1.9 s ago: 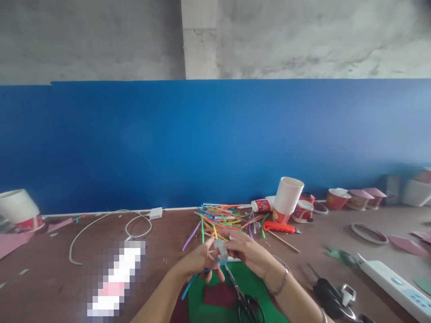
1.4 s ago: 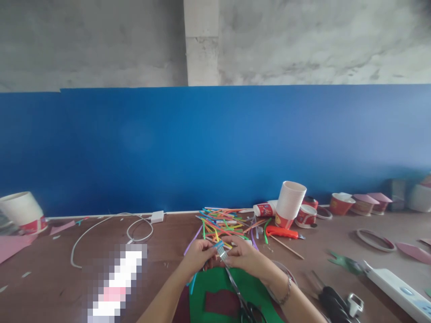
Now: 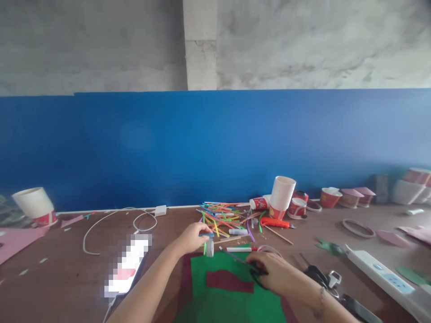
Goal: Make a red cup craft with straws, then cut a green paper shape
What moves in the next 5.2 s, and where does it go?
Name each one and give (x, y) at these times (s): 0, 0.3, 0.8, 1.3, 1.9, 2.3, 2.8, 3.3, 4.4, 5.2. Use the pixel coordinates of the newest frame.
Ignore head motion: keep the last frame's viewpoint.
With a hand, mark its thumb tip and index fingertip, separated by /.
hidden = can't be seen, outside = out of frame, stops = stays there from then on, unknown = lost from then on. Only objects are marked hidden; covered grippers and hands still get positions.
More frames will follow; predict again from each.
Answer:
small roll of clear tape: (209, 249) (213, 256) (213, 260) (210, 259) (212, 254) (211, 244) (214, 244) (202, 248) hidden hidden
bunch of blue straws: (199, 236) (200, 240) (201, 243) (199, 241) (198, 240) (196, 249) (197, 240) (191, 252) (202, 245) (229, 246)
black-handled scissors: (249, 266) (236, 259) (233, 259) (234, 259) (232, 256) (231, 257) (231, 255) (229, 259) (232, 282) (232, 277)
left hand: (208, 238)/(212, 235) (212, 244)/(215, 243) (214, 249)/(217, 247) (210, 246)/(214, 244) (213, 235)/(213, 232) (208, 222)/(211, 228) (214, 243)/(210, 243) (215, 240)/(213, 246) (209, 223)/(206, 228) (217, 231)/(215, 232)
right hand: (263, 278)/(249, 267) (247, 270)/(232, 251) (243, 270)/(225, 251) (246, 268)/(228, 253) (245, 268)/(229, 251) (241, 268)/(227, 248) (240, 262)/(227, 244) (238, 269)/(227, 252) (234, 275)/(229, 265) (223, 239)/(221, 250)

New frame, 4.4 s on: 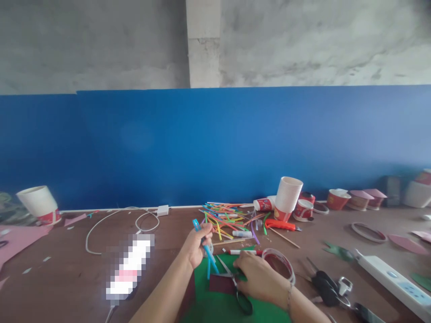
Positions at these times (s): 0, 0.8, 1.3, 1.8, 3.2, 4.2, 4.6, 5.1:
bunch of blue straws: (206, 248) (234, 249) (224, 272) (213, 275) (208, 272) (195, 265) (188, 261) (188, 261)
black-handled scissors: (236, 286) (236, 281) (236, 281) (236, 281) (236, 281) (237, 279) (256, 231) (247, 252)
small red paper cup: hidden hidden hidden hidden (287, 173) (209, 232) (223, 236) (223, 251)
left hand: (212, 225)/(209, 230) (221, 233)/(218, 234) (232, 260)/(230, 261) (216, 258)/(217, 250) (209, 252)/(212, 242) (219, 241)/(214, 238) (228, 246)/(225, 232) (223, 245)/(225, 247)
right hand: (239, 280)/(233, 268) (227, 241)/(225, 253) (275, 195)/(271, 195) (294, 188)/(292, 192) (292, 166)/(291, 168) (243, 277)/(224, 257) (238, 227)/(237, 211) (230, 241)/(231, 219)

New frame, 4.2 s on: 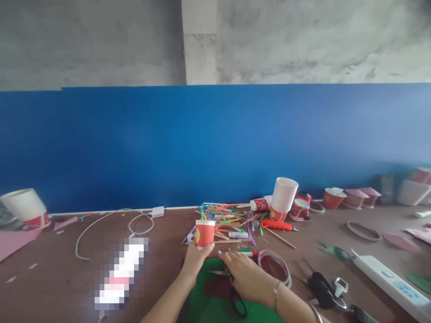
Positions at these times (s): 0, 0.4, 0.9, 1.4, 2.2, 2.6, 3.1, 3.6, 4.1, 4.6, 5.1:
bunch of blue straws: (188, 273) (178, 270) stops
black-handled scissors: (232, 282) (252, 233) (243, 255) (235, 263) (237, 259) (229, 271) (229, 270) (229, 271) (229, 271) (238, 263) (244, 258)
small red paper cup: (205, 233) (218, 238) (218, 254) (213, 241) (212, 243) (211, 242) (211, 242) (210, 242) (210, 243) (217, 242) (216, 248)
left hand: (214, 243)/(210, 240) (224, 249)/(221, 234) (218, 247)/(220, 249) (209, 244)/(210, 244) (212, 247)/(214, 249) (211, 246)/(215, 249) (210, 246)/(215, 249) (211, 245)/(216, 249) (210, 246)/(216, 248) (218, 248)/(221, 251) (214, 243)/(216, 231)
right hand: (239, 280)/(220, 260) (233, 230)/(233, 212) (226, 243)/(227, 220) (227, 253)/(226, 260) (226, 251)/(225, 272) (222, 259)/(224, 268) (219, 260)/(223, 268) (222, 257)/(223, 269) (221, 257)/(222, 269) (222, 251)/(224, 271) (227, 239)/(227, 258)

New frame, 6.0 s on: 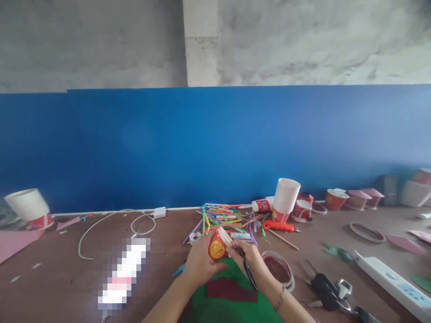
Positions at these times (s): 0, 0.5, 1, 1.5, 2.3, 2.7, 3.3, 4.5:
black-handled scissors: (244, 260) (240, 269) (243, 262) (234, 270) (233, 271) (233, 270) (234, 270) (238, 269)
small red paper cup: (219, 245) (219, 245) (215, 243) (216, 240) (215, 240) (215, 240) (213, 238) (211, 243)
left hand: (228, 264)/(217, 231) (223, 257)/(220, 237) (215, 246)/(215, 246) (214, 245)/(215, 249) (214, 245)/(215, 251) (213, 246)/(215, 250) (212, 244)/(218, 249) (213, 247)/(217, 253)
right hand: (226, 249)/(231, 256) (226, 254)/(223, 258) (229, 251)/(225, 244) (224, 259)/(222, 265) (224, 259)/(222, 266) (224, 260)/(222, 261) (226, 259)/(222, 263) (223, 253)/(217, 269)

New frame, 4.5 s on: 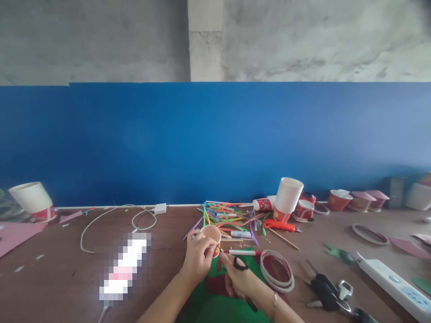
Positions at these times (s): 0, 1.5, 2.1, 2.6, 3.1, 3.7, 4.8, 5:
black-handled scissors: (238, 266) (240, 262) (245, 259) (244, 263) (232, 276) (234, 269) stops
left hand: (213, 245)/(217, 250) (216, 248)/(221, 251) (215, 245)/(204, 221) (215, 240)/(201, 218) (199, 224)/(209, 226) (206, 226)/(210, 228) (214, 232)/(209, 227) (217, 234)/(211, 228)
right hand: (222, 251)/(216, 266) (223, 249)/(216, 272) (228, 240)/(219, 256) (227, 241)/(223, 258) (219, 259)/(221, 273) (217, 251)/(213, 276) (218, 253)/(212, 277) (217, 254)/(217, 275)

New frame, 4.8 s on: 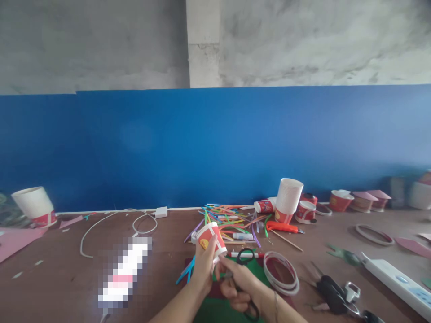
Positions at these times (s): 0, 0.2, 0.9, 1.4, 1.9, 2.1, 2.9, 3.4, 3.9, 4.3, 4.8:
black-handled scissors: (237, 270) (237, 269) (230, 285) stops
small red paper cup: (211, 242) (213, 241) (193, 226) (203, 236) (203, 236) (205, 237) (210, 243) (200, 227) (172, 214) (216, 240) (216, 243)
wooden stick: (235, 242) (235, 242) (235, 242) (220, 241) (252, 220) (244, 222) (222, 238) (191, 223) (257, 191) (258, 195) (265, 231)
left hand: (215, 233)/(211, 230) (219, 236)/(212, 231) (204, 231)/(188, 223) (212, 240)/(197, 226) (211, 240)/(199, 224) (213, 241)/(201, 225) (223, 250)/(211, 230) (215, 232)/(209, 223) (182, 212)/(178, 209) (227, 254)/(218, 230) (224, 255)/(222, 229)
right hand: (220, 256)/(214, 281) (219, 257)/(219, 278) (235, 256)/(226, 252) (228, 242)/(220, 239) (252, 222)/(241, 222) (239, 220)/(232, 230) (215, 239)/(214, 251) (222, 242)/(213, 234) (260, 213)/(256, 214) (237, 210)/(233, 219) (227, 223)/(226, 236)

